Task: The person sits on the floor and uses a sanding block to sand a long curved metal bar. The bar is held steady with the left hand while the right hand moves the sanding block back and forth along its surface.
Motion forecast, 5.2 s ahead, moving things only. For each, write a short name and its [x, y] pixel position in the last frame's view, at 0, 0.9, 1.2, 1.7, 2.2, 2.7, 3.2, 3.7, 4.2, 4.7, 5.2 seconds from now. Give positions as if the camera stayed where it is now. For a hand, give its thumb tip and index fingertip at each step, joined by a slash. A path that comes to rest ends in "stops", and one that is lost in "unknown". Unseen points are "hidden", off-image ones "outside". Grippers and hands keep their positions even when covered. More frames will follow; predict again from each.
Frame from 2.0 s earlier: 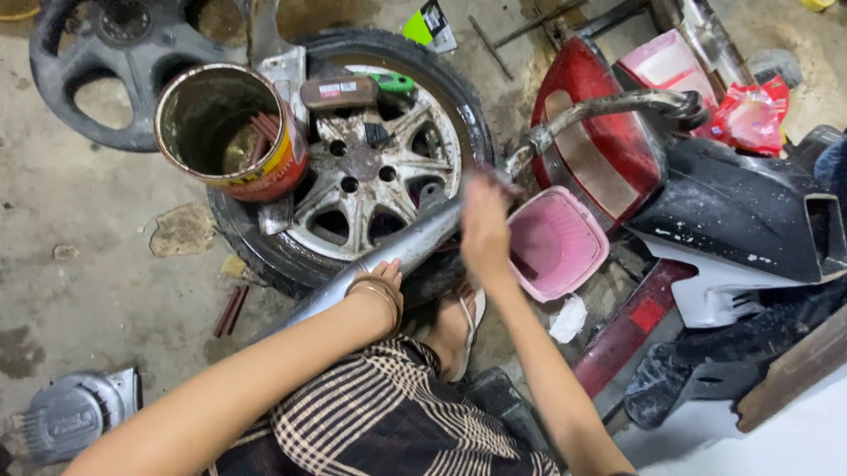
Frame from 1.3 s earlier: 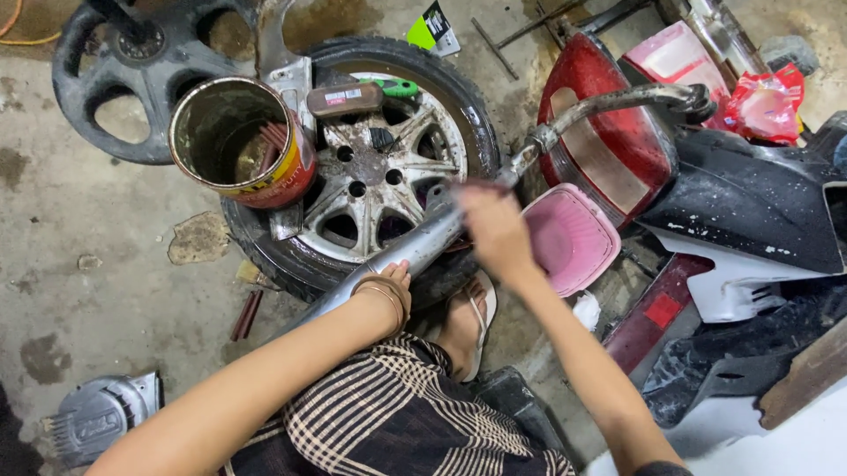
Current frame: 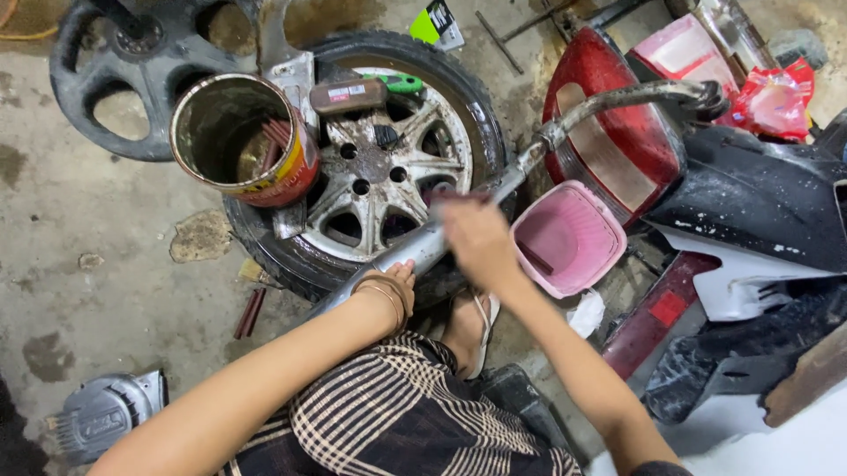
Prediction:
gray sandpaper with a rolled dark red edge: [457, 205] [472, 195] [431, 225] [498, 183] [509, 175] [514, 177] [500, 184] [506, 177] [501, 170] [484, 183] [448, 200]
right hand: [442, 223]/[442, 213] [453, 211]/[453, 199] [425, 242]/[420, 224] [471, 204]/[469, 189] [482, 197]/[486, 175] [485, 194]/[492, 173] [470, 205]/[474, 184] [479, 196]/[481, 174] [479, 188]/[478, 173] [480, 175]/[482, 166] [435, 212]/[440, 203]

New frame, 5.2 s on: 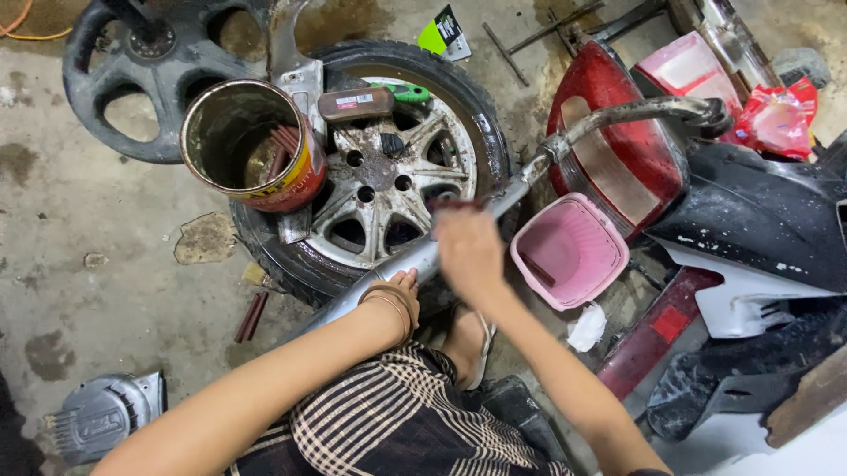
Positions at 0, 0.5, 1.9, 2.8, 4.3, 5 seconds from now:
gray sandpaper with a rolled dark red edge: [458, 213] [449, 221] [504, 189] [522, 182] [488, 210] [521, 182]
left hand: [417, 324]/[415, 286] [416, 321]/[416, 284] [414, 313]/[413, 276] stops
right hand: [444, 225]/[450, 215] [433, 233]/[440, 227] [476, 205]/[481, 184] [494, 201]/[501, 178] [466, 229]/[472, 208] [492, 202]/[500, 177]

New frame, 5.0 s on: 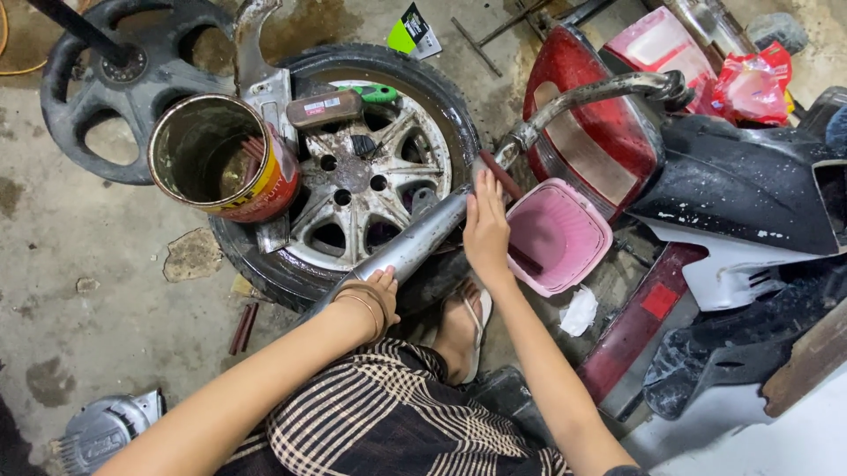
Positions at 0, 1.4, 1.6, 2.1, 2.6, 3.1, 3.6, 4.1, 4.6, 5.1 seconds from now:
gray sandpaper with a rolled dark red edge: [494, 178] [465, 182] [437, 215] [430, 218] [472, 190] [481, 184] [490, 178] stops
right hand: [467, 201]/[473, 175] [441, 203]/[449, 194] [422, 232]/[425, 219] [423, 237]/[423, 220] [446, 214]/[450, 196] [459, 204]/[463, 185] [468, 198]/[466, 176] [468, 205]/[472, 182] [465, 202]/[468, 178] [466, 199]/[468, 176]

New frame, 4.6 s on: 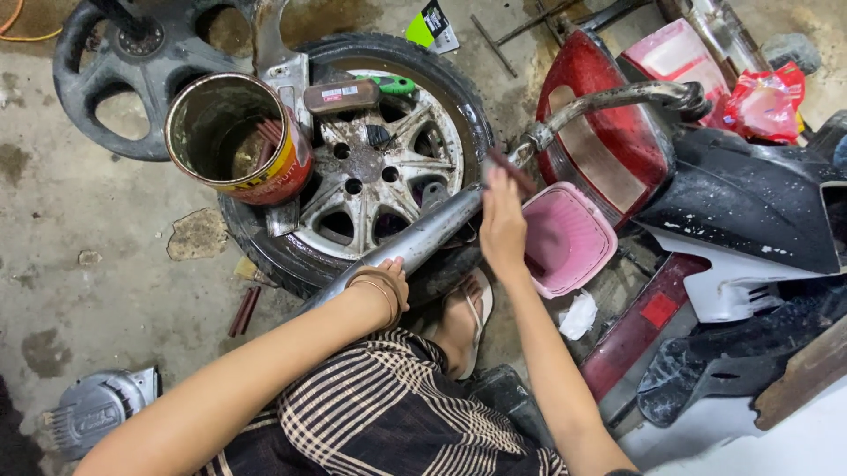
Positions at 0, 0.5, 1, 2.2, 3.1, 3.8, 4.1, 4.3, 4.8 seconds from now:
gray sandpaper with a rolled dark red edge: [506, 176] [508, 174] [496, 167] [470, 179] [498, 171] [477, 169] [417, 221] [419, 211] [403, 211]
left hand: [408, 301]/[402, 272] [408, 298]/[401, 270] [408, 300]/[403, 272] [407, 297]/[403, 270] [407, 297]/[402, 267] [405, 295]/[398, 262] [407, 252]/[409, 242] [427, 247]/[429, 234] [437, 242]/[416, 202]
right hand: [478, 195]/[483, 172] [479, 193]/[482, 171] [464, 184]/[473, 174] [440, 194]/[444, 188] [470, 196]/[475, 174] [451, 184]/[454, 173] [420, 245]/[408, 241] [424, 262]/[413, 229] [447, 257]/[420, 242]

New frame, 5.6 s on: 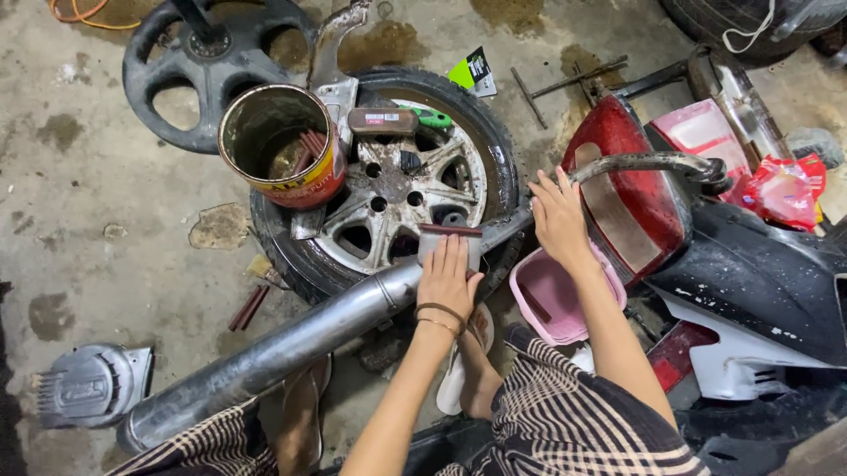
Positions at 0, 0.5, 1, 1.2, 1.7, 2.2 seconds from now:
gray sandpaper with a rolled dark red edge: [450, 245] [450, 253] [420, 273] [432, 271] [421, 249] [386, 273]
left hand: [482, 276]/[462, 241] [479, 286]/[462, 249] [446, 300]/[434, 270] [451, 301]/[445, 270] [440, 277]/[433, 247] [411, 295]/[402, 269]
right hand: [535, 198]/[529, 184] [538, 202]/[531, 188] [537, 199]/[530, 187] [533, 200]/[528, 186] [495, 224]/[488, 203] [470, 267]/[463, 238]

